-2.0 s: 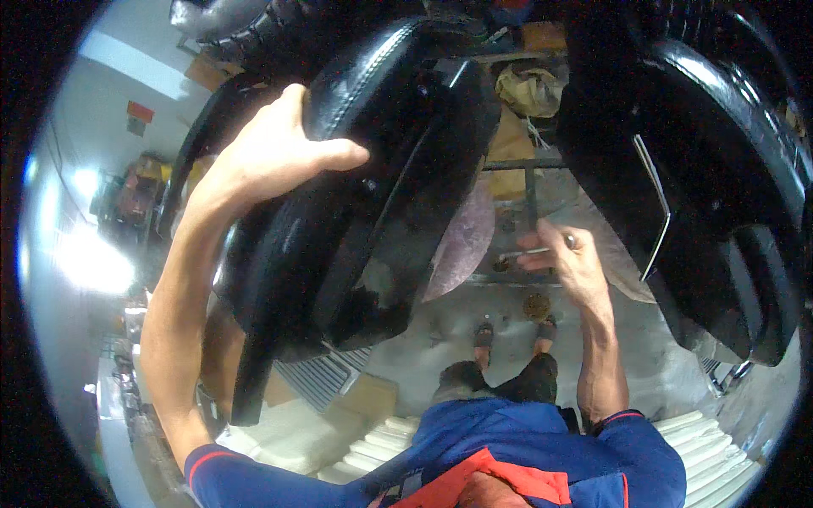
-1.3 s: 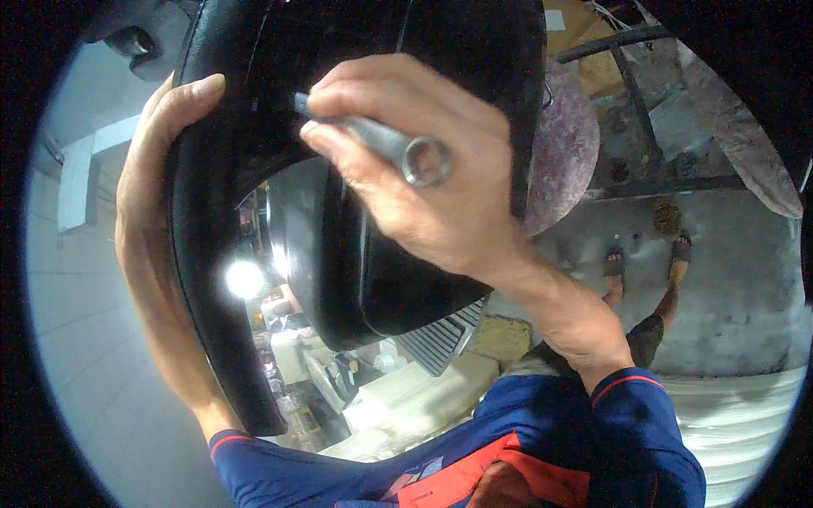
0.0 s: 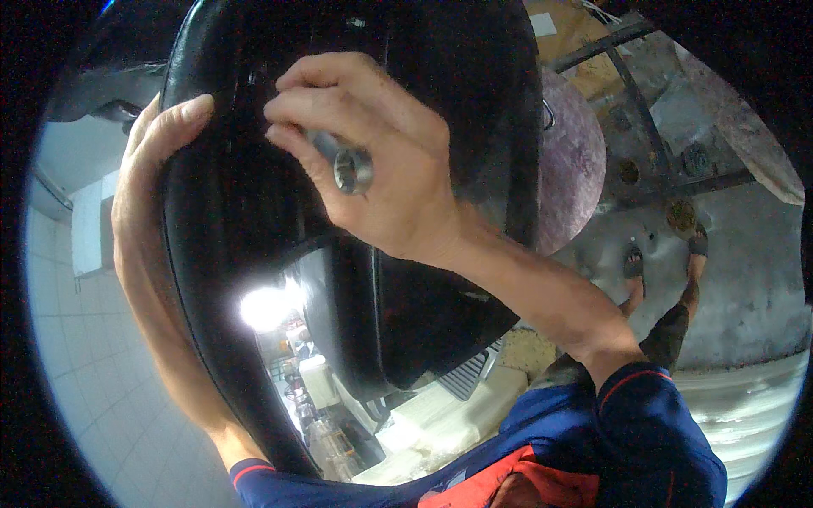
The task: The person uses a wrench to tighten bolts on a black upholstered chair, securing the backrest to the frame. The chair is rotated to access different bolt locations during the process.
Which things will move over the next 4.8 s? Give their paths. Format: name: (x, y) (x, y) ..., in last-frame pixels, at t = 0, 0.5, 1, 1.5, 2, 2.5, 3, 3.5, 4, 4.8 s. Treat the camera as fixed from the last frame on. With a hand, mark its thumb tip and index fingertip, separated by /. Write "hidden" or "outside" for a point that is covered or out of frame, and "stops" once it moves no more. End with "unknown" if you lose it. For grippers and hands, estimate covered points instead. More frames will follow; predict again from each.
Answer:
silver combination wrench: (321, 144) (365, 4) (313, 90) (309, 6) (307, 127) (322, 18) (328, 83) hidden hidden (339, 83)
left hand: (200, 96)/(229, 84) (191, 77)/(221, 61) (193, 87)/(226, 62) (167, 105)/(196, 84) (187, 86)/(211, 63) (195, 98)/(222, 76) (200, 117)/(223, 95) (214, 137)/(235, 116) (201, 139)/(222, 117) (197, 111)/(229, 81)
right hand: (287, 134)/(285, 113) (322, 20)/(329, 21) (293, 99)/(294, 68) outside (270, 124)/(275, 93) outside (274, 94)/(287, 72) outside outside/(331, 6) (306, 74)/(308, 66)

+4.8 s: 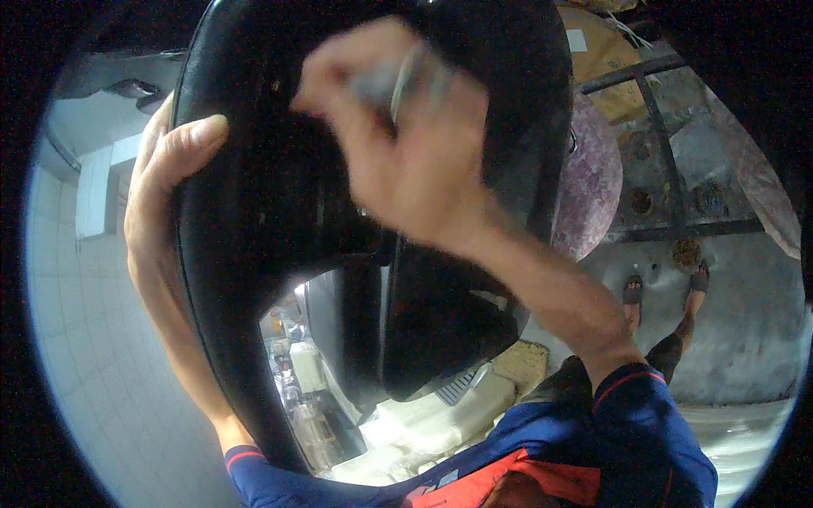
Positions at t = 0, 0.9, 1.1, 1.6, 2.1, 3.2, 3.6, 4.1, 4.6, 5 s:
silver combination wrench: (363, 86) (375, 19) (398, 63) (407, 86) (369, 15) (361, 178) (416, 6) (405, 41) (360, 192) (411, 59)
left hand: (204, 108)/(244, 69) (238, 106)/(257, 43) (242, 105)/(252, 45) (244, 102)/(258, 45) (249, 89)/(270, 28) (254, 79)/(276, 31) (251, 63)/(270, 22) (256, 69)/(271, 28) stops
right hand: (327, 73)/(331, 65) outside/(375, 18) (360, 49)/(357, 53) (355, 84)/(358, 80) outside/(364, 12) (319, 146)/(315, 114) outside/(376, 10) (360, 46)/(359, 35) (319, 154)/(321, 116) (376, 36)/(368, 47)

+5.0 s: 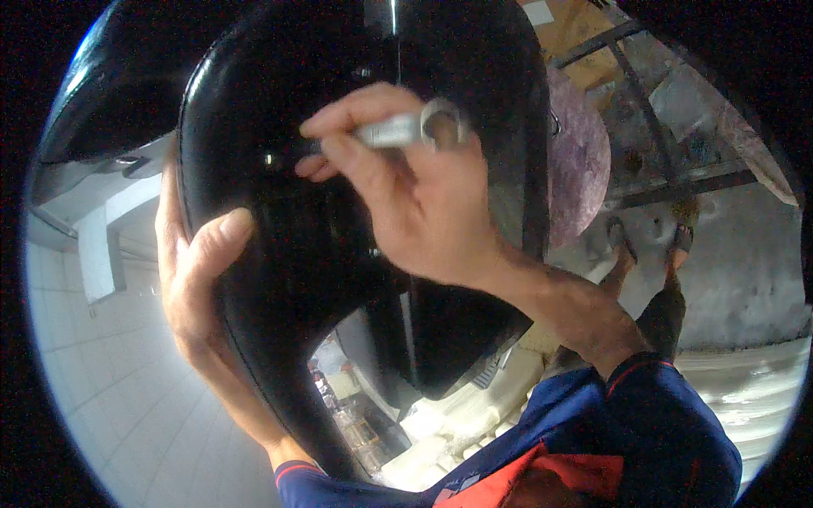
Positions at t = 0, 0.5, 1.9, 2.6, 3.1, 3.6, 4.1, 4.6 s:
silver combination wrench: (370, 135) (367, 161) (378, 133) (362, 259) (374, 171) (375, 58) (370, 227) (380, 250)
left hand: (232, 209)/(228, 115) (236, 216)/(227, 122) (235, 214)/(225, 119) (245, 218)/(228, 117) (247, 219)/(229, 117) (241, 221)/(217, 119) (248, 217)/(222, 120) (240, 212)/(218, 111)
right hand: (329, 125)/(325, 128) (320, 174)/(324, 160) (329, 141)/(326, 127) (327, 254)/(306, 219) (334, 177)/(325, 153) (332, 58)/(321, 81) (319, 226)/(304, 196) (328, 242)/(315, 207)

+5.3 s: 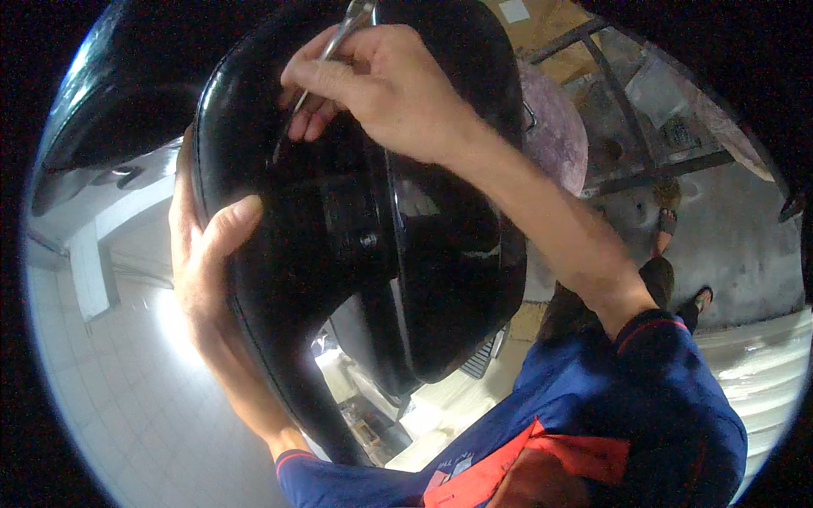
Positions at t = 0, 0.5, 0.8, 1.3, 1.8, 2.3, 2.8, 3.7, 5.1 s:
silver combination wrench: (323, 58) (354, 242) (353, 123) (368, 116) (360, 251) (369, 101) (356, 198) (340, 239) (302, 76)
left hand: (253, 208)/(222, 121) (250, 202)/(229, 112) (243, 210)/(227, 118) (249, 207)/(229, 120) (251, 199)/(236, 119) (238, 202)/(227, 123) (242, 193)/(230, 120) (241, 180)/(235, 108) (238, 198)/(223, 116)
right hand: (299, 69)/(294, 96) (313, 209)/(309, 189) (318, 121)/(311, 134) (342, 112)/(335, 123) (319, 246)/(311, 216) (334, 95)/(328, 113) (313, 215)/(309, 191) (305, 220)/(295, 195) (295, 72)/(294, 93)

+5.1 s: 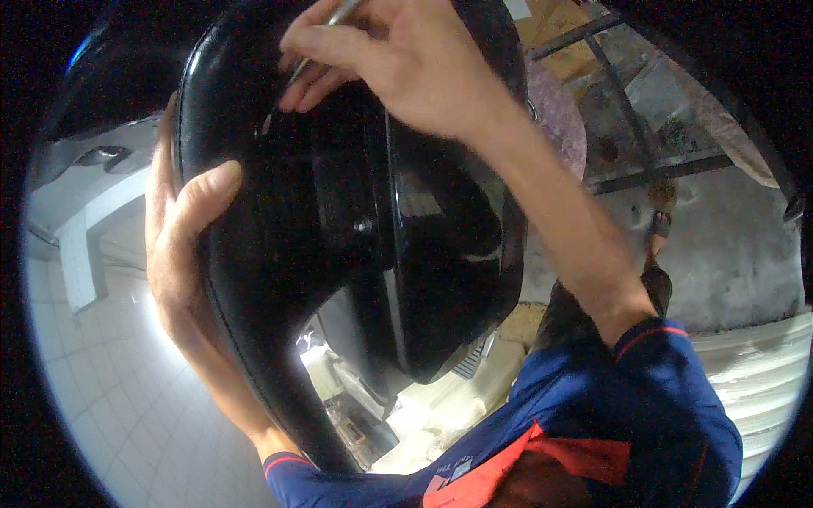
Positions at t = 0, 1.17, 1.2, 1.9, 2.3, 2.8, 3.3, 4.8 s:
silver combination wrench: (318, 36) (570, 209) (594, 218) (608, 336) (603, 418) (662, 436) (695, 315) (349, 255)
left hand: (235, 157)/(225, 77) (223, 185)/(201, 116) (222, 225)/(201, 142) (337, 447)/(318, 390) (298, 398)/(296, 370) (184, 113)/(233, 26) (182, 308)/(208, 289) (204, 178)/(229, 150)
right hand: (311, 30)/(306, 55) (591, 207)/(580, 193) (611, 216)/(599, 201) (641, 325)/(636, 306) (592, 406)/(594, 378) (666, 452)/(678, 432) (718, 328)/(713, 315) (324, 227)/(305, 201)

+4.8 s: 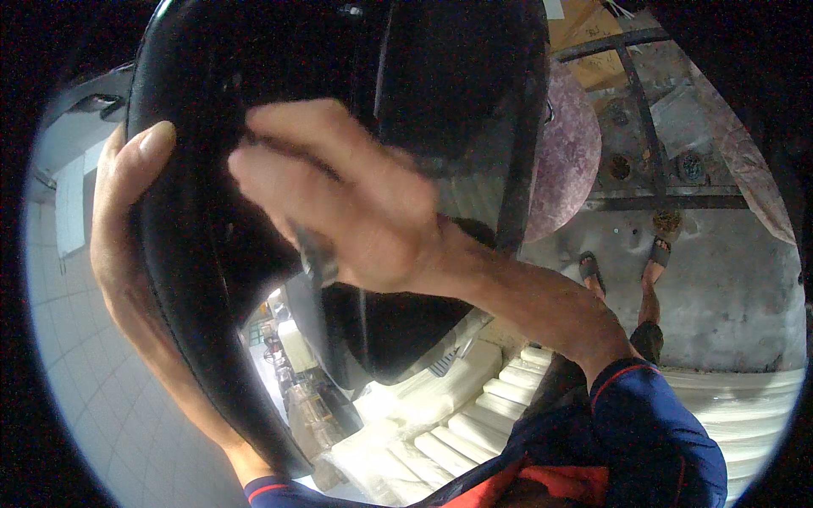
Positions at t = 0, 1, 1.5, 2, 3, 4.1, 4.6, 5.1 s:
silver combination wrench: (300, 235) (301, 229) outside (323, 195) hidden (304, 237) (330, 257) (365, 281)
left hand: (143, 126)/(189, 100) (141, 132)/(181, 108) (172, 108)/(206, 85) (153, 129)/(188, 95) (154, 153)/(192, 114) (145, 156)/(180, 109) (150, 181)/(171, 129) (157, 253)/(193, 166)
right hand: (280, 198)/(249, 161) (280, 198)/(256, 159) outside (283, 180)/(278, 148) (267, 19)/(273, 41) (253, 191)/(252, 169) outside (331, 242)/(329, 267)

